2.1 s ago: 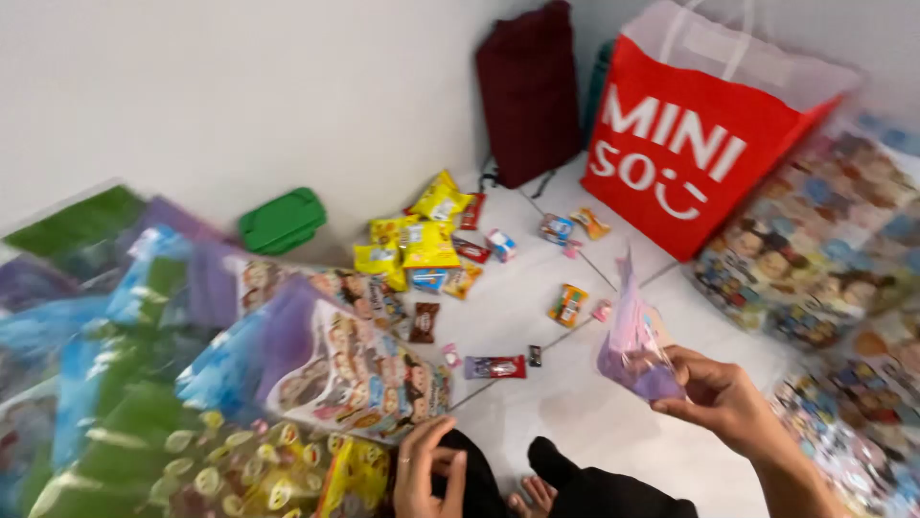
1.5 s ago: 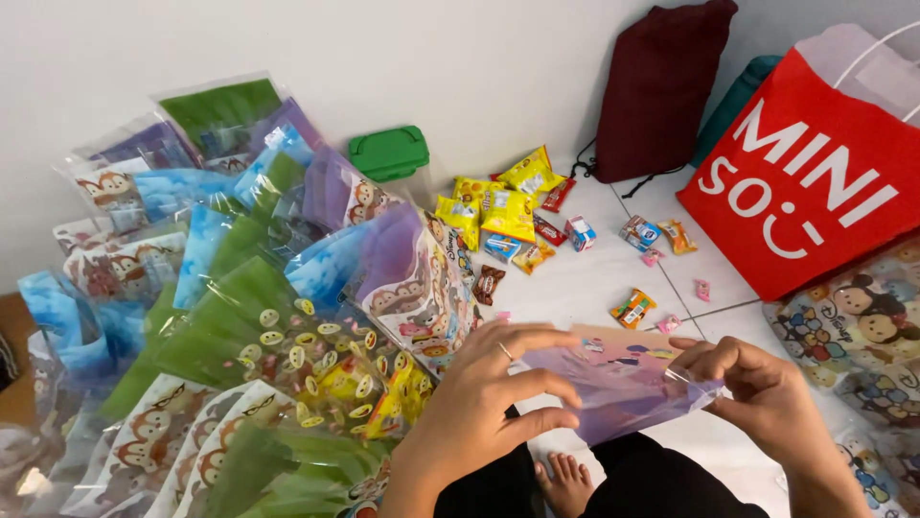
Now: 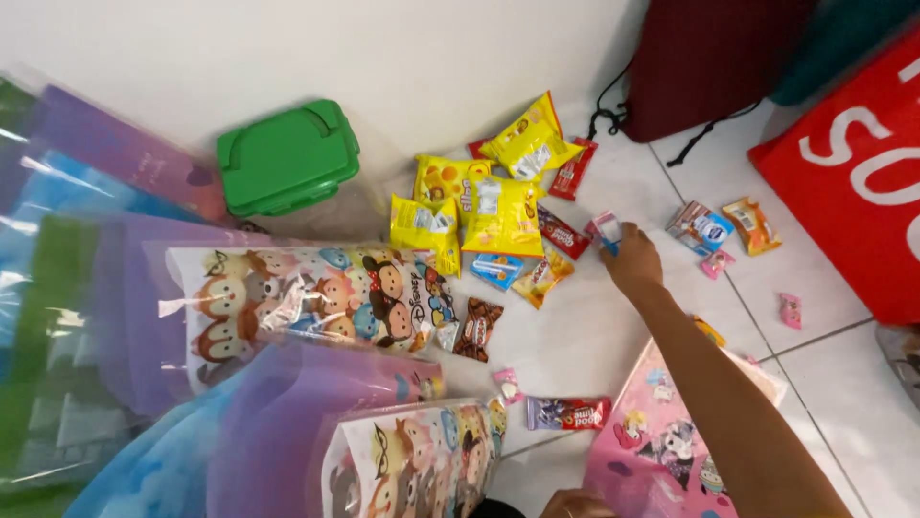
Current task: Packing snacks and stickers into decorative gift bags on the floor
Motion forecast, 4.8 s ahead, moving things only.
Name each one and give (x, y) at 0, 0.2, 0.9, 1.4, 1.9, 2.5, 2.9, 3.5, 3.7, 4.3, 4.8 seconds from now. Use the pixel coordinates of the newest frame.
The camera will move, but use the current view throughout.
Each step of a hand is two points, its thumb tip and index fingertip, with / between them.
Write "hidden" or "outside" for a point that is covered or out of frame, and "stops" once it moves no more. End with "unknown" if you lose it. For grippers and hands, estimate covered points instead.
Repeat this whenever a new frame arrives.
pink and purple Sanrio gift bag: (664, 439) (659, 456) (678, 437) (646, 438) (641, 439) (642, 431) (641, 428) (637, 431) (632, 432) (632, 427) (641, 432)
pink and blue milk carton: (605, 233) (619, 264) (624, 517) (635, 486) (635, 486) (635, 486) (635, 486) (635, 486) (635, 486) hidden hidden
orange and green snack packet: (707, 331) (707, 331) (707, 331) (711, 336) (761, 327) (708, 394) (656, 460) stops
red and purple Good Time packet: (568, 414) (568, 414) (568, 414) (568, 414) (568, 414) (568, 414) (568, 414) (568, 414) (568, 414) (548, 414) (547, 430)
left hand: outside/(628, 513) (576, 511)/(611, 478) outside/(632, 502) outside/(629, 467) outside/(619, 464) outside/(620, 464) outside/(622, 463) outside/(619, 467) outside/(620, 471) (552, 439)/(541, 398) (538, 481)/(525, 462)
right hand: (601, 249)/(624, 230) (620, 275)/(629, 263) outside/(638, 490) (733, 356)/(683, 323) (754, 352)/(769, 336) outside/(644, 475) (749, 374)/(751, 337) outside outside outside/(684, 485) outside/(675, 457)

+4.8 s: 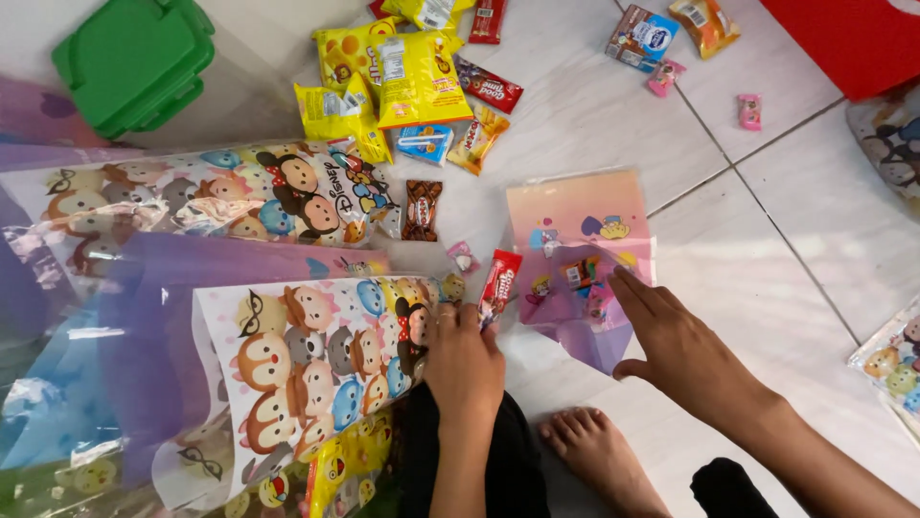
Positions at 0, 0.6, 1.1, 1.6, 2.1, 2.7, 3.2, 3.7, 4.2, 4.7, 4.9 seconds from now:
pink and purple Sanrio gift bag: (581, 263) (580, 252) (583, 258) (586, 272) (579, 257) (570, 230) (572, 229) (573, 240) (560, 249) (584, 267) (662, 242)
red and purple Good Time packet: (499, 285) (587, 319) (595, 305) (603, 293) (603, 293) hidden hidden hidden hidden hidden hidden
yellow Chiki Balls snack bag: (420, 79) (420, 79) (420, 79) (420, 79) (421, 68) (599, 340) (625, 318) (598, 323) (583, 331) hidden hidden
left hand: (490, 330)/(475, 316) (591, 334)/(582, 304) (548, 335)/(550, 331) (413, 133)/(383, 144) (422, 89)/(404, 101) (540, 334)/(551, 306) (591, 327)/(587, 296) (543, 348)/(540, 314) (523, 364)/(533, 303) (547, 481)/(554, 353) outside/(550, 422)
right hand: (622, 376)/(612, 278) (645, 355)/(630, 297) (637, 362)/(635, 304) (633, 350)/(636, 297) (626, 348)/(631, 299) (632, 352)/(641, 320) (634, 363)/(631, 328) (621, 360)/(660, 297) (672, 353)/(676, 301) (878, 421)/outside outside

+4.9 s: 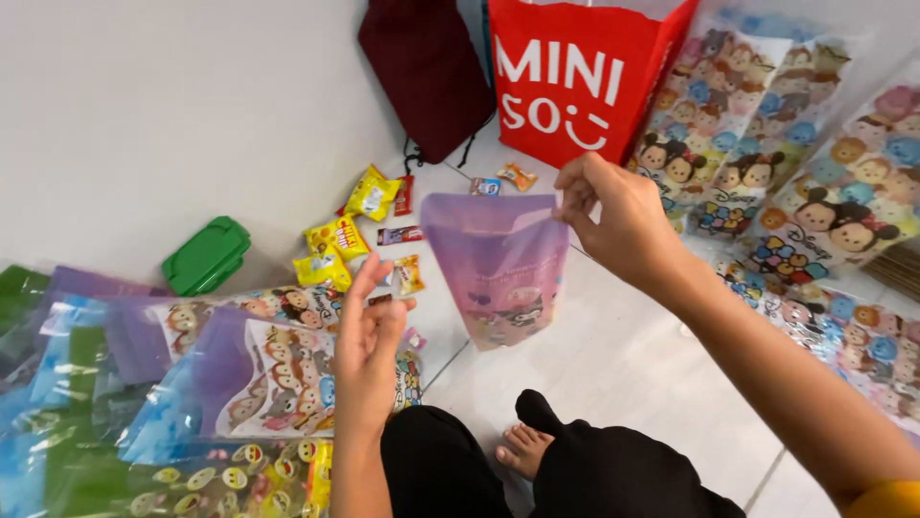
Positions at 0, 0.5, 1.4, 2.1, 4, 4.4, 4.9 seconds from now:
pink and purple Sanrio gift bag: (497, 268) (662, 201) (693, 200) stops
Disney Tsum Tsum gift bag: (841, 334) (841, 334) (841, 334) (833, 274) (401, 387) (451, 336) (399, 336)
left hand: (398, 308)/(377, 264) (432, 417)/(429, 401) (442, 433)/(436, 417) (447, 431)/(445, 413) (533, 371)/(550, 357) (517, 375)/(515, 369) (481, 366)/(464, 356)
right hand: (562, 219)/(564, 193) (744, 140)/(742, 124) (680, 334)/(708, 322) (915, 311)/(919, 313) (457, 422)/(472, 364) (550, 328)/(549, 325) (510, 352)/(515, 289)

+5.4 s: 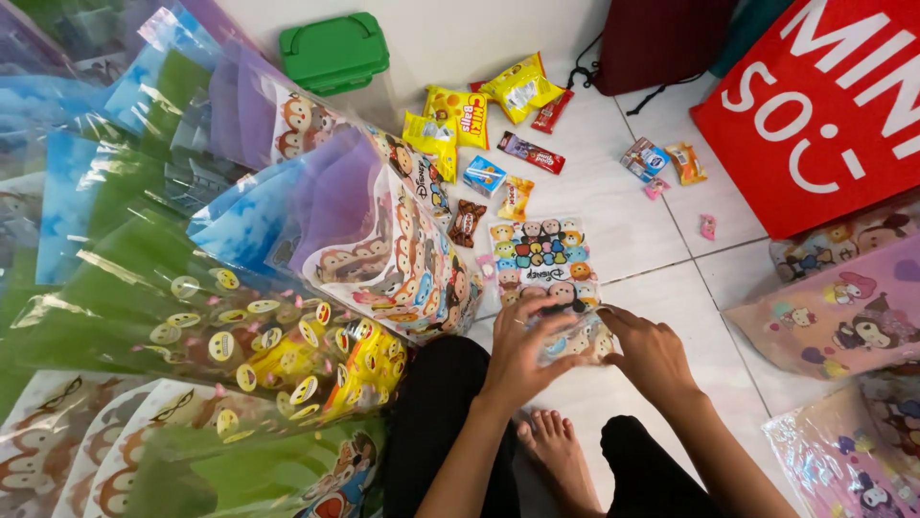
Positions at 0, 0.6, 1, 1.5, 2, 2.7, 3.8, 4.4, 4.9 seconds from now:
Disney Tsum Tsum gift bag: (549, 283) (566, 277) (562, 273) (579, 267) (614, 284) (605, 292) (655, 281) (629, 275) (625, 284)
blue milk carton with straw: (484, 176) (484, 176) (488, 169) (587, 303) (575, 326) (556, 323) hidden hidden hidden
brown chocolate snack packet: (466, 223) (466, 223) (466, 223) (466, 223) (466, 223) (535, 245) hidden (570, 342) (570, 342)
small black candy: (568, 292) (568, 292) (568, 292) (568, 292) (568, 292) (568, 292) (568, 292) (568, 292) (545, 295)
left hand: (587, 355)/(573, 321) (526, 188)/(517, 170) (496, 177)/(481, 154) (596, 300)/(576, 297) (566, 314)/(560, 306) (548, 250)/(540, 233) (606, 333)/(637, 299) (572, 317)/(602, 285) (548, 300)/(544, 287)
right hand: (607, 364)/(599, 318) (594, 336)/(595, 290) (583, 328)/(587, 286) (600, 326)/(585, 289) (582, 347)/(579, 300) (582, 350)/(581, 301) (652, 381)/(642, 316) (639, 358)/(624, 302) (626, 357)/(622, 309)

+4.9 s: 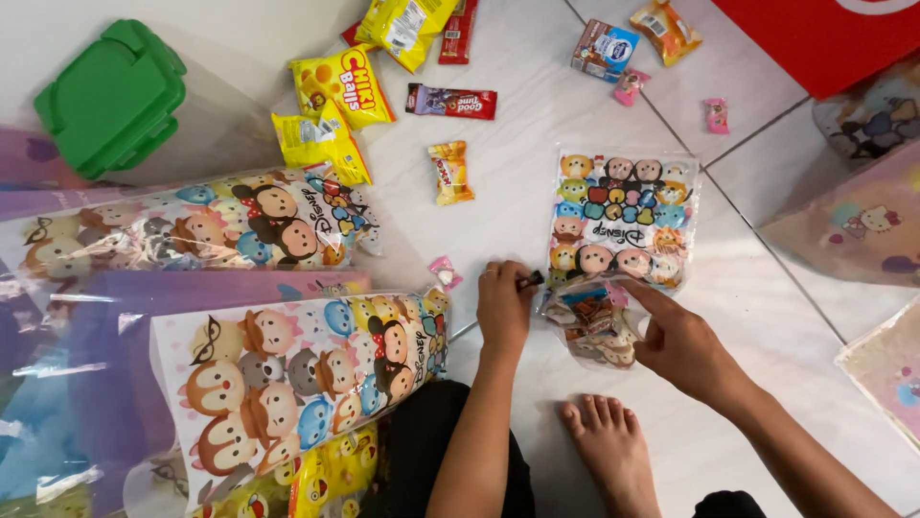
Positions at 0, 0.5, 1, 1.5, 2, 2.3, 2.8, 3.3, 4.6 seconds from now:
Disney Tsum Tsum gift bag: (621, 248) (624, 242) (625, 242) (628, 242) (599, 235) (567, 220) (572, 214) (572, 217) (555, 228)
brown chocolate snack packet: (583, 302) (583, 302) (583, 302) (583, 302) (583, 302) (583, 302) (583, 302) (578, 289) (532, 255)
small pink and white candy: (444, 272) (444, 272) (480, 272) hidden hidden hidden hidden hidden hidden
left hand: (534, 287)/(524, 276) (603, 327)/(600, 304) (499, 288)/(499, 272) (614, 315)/(618, 300) (554, 291)/(554, 268) (499, 287)/(520, 256) (521, 277)/(514, 241) (504, 302)/(527, 277) (497, 294)/(505, 246)
right hand: (641, 352)/(624, 286) (634, 347)/(624, 281) (634, 348)/(622, 283) (636, 348)/(623, 285) (638, 314)/(589, 269) (621, 296)/(571, 247) (625, 288)/(575, 247) (634, 301)/(595, 252) (654, 257)/(654, 260)

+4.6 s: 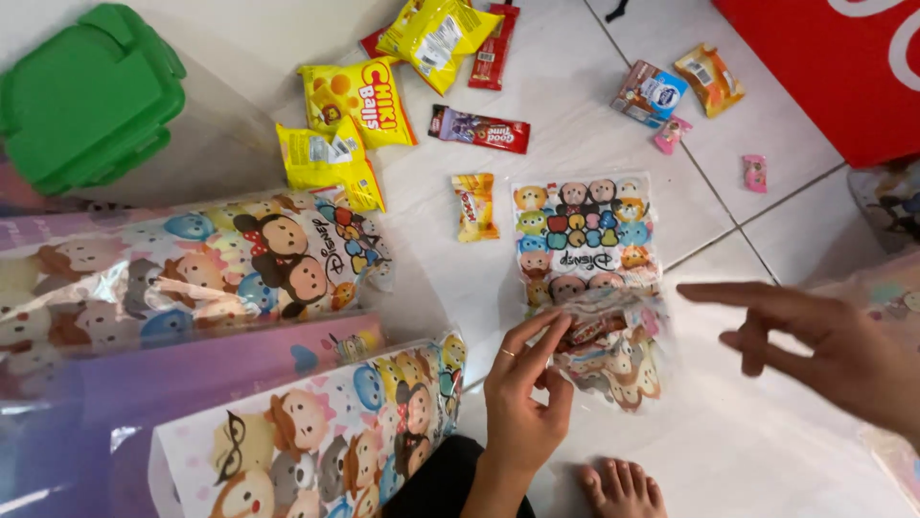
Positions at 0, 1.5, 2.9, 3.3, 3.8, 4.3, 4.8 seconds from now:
Disney Tsum Tsum gift bag: (591, 281) (546, 238) (590, 312) (578, 308) (578, 308) (610, 282) (611, 304)
red and purple Good Time packet: (479, 129) (528, 305) (556, 354) (556, 354) hidden hidden hidden
yellow Chiki Balls snack bag: (328, 160) (328, 160) (328, 160) (309, 149) (308, 97) (623, 368) (586, 388)
left hand: (547, 368)/(565, 319) (477, 349)/(484, 298) (518, 371)/(546, 326) (393, 168)/(323, 156) (322, 139)/(284, 112) (520, 357)/(499, 279) (508, 408)/(566, 371)
right hand: (725, 339)/(722, 341) (510, 334)/(527, 303) (697, 357)/(683, 364) (679, 365)/(671, 369) (687, 355)/(680, 363) (723, 382)/(690, 393) (697, 407)/(695, 422)

